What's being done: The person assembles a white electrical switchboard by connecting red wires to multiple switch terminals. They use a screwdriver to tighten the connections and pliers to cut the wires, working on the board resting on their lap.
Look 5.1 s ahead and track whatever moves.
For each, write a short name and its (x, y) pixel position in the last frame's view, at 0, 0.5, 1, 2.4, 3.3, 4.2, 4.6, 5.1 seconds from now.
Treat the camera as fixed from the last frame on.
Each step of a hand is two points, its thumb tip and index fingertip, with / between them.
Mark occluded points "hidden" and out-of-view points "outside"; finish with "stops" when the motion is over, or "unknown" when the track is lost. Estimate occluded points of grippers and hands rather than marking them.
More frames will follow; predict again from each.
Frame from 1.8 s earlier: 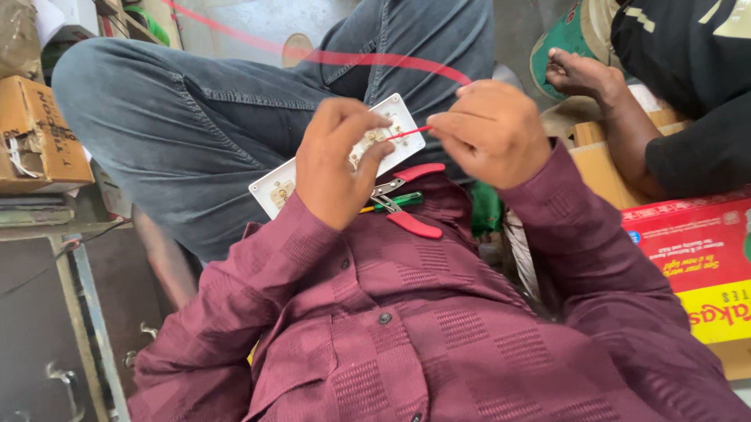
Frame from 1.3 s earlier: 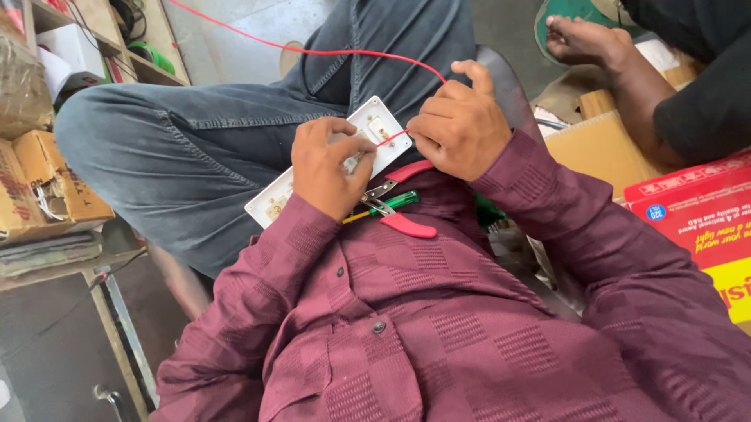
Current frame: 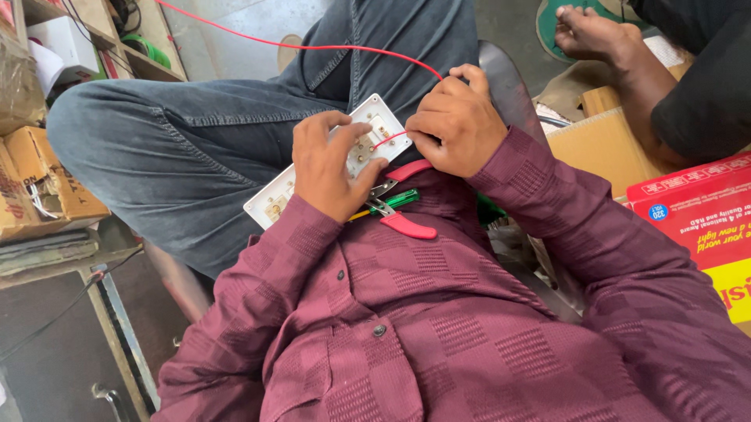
white switchboard: (330, 163) (323, 164) (311, 165) (309, 170) (313, 170) (310, 187) stops
long red wire: (358, 48) (359, 53) (349, 51) (344, 49) (338, 52) (277, 80) (278, 89) (284, 90)
green-handled screwdriver: (380, 207) (380, 207) (394, 199) (345, 152) (370, 157) (313, 231) stops
red-handled pliers: (390, 199) (390, 199) (390, 199) (390, 199) (390, 199) (404, 203) (440, 222) (441, 145)
left hand: (375, 160)/(369, 139) (370, 156)/(372, 136) (383, 150)/(378, 126) (387, 140)/(394, 132) (385, 140)/(389, 133) (392, 95)/(399, 70) (398, 97)/(401, 94) (401, 102)/(401, 94)
right hand: (415, 133)/(415, 132) (418, 156)/(420, 149) (454, 190)/(428, 177) (441, 138)/(411, 128) (424, 152)/(444, 141) (430, 236)/(398, 168) (454, 249)/(427, 195) (454, 168)/(435, 115)

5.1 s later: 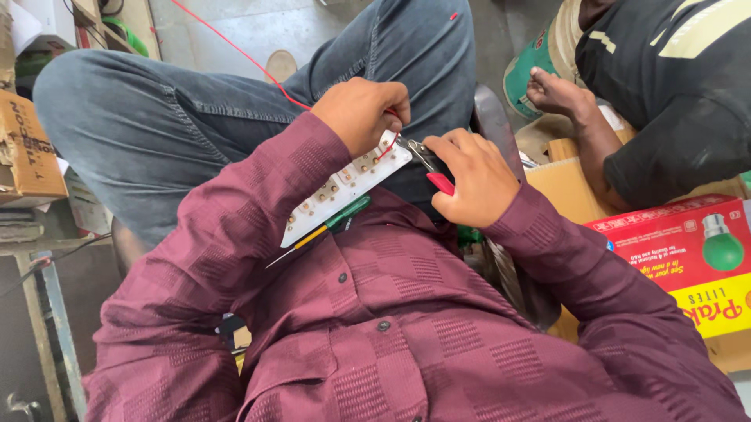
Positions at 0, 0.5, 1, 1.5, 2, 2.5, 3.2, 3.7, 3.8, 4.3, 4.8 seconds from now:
white switchboard: (337, 188) (337, 188) (337, 188) (337, 188) (337, 188) (337, 188) (328, 174) (327, 176) (327, 175) (325, 172) (334, 168)
long red wire: (287, 96) (282, 96) (262, 98) (261, 93) (263, 90) (264, 104) (268, 90) (270, 90) (269, 89) (269, 86) (262, 84)
red-handled pliers: (432, 168) (429, 165) (423, 180) (406, 189) (392, 188) (441, 157) (418, 171) (413, 169) (412, 169) (485, 91) (434, 77)
left hand: (398, 124)/(399, 117) (400, 123)/(400, 118) (361, 165)/(361, 141) (363, 170)/(363, 146) (382, 179)/(353, 175) (386, 160)/(379, 146) (385, 155)/(382, 149) (381, 155)/(376, 151) (380, 154)/(376, 151) (374, 148)/(374, 146) (345, 146)/(350, 112)
right hand: (440, 191)/(428, 140) (440, 187)/(428, 149) (426, 202)/(416, 149) (411, 206)/(392, 149) (400, 212)/(386, 170) (440, 181)/(433, 130) (423, 188)/(410, 143) (417, 182)/(406, 144) (416, 182)/(408, 145) (433, 148)/(430, 98) (413, 115)/(407, 83)

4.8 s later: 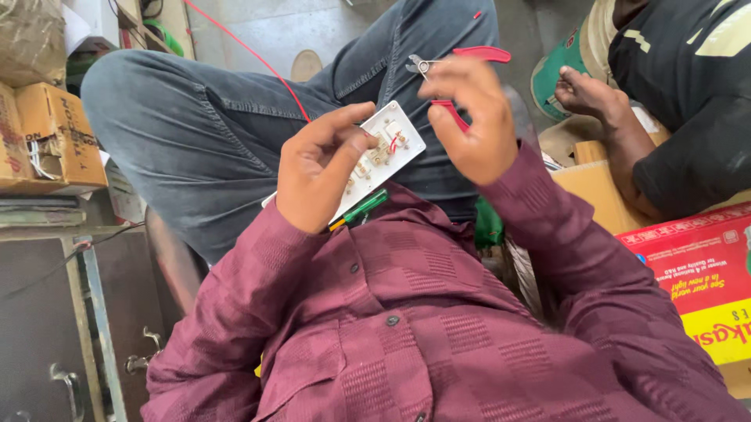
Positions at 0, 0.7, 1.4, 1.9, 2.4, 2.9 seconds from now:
long red wire: (284, 83) (392, 49) (374, 55) (336, 69) (433, 56) (460, 69)
left hand: (362, 144)/(368, 111) (365, 157)/(344, 123) (353, 170)/(332, 119) (359, 162)/(355, 158) (352, 176)/(347, 158) (354, 189)/(355, 172)
right hand: (431, 115)/(426, 83) (381, 157)/(400, 148) (376, 157)/(377, 146) (380, 162)/(381, 152) (394, 156)/(397, 151) (422, 142)/(422, 140)

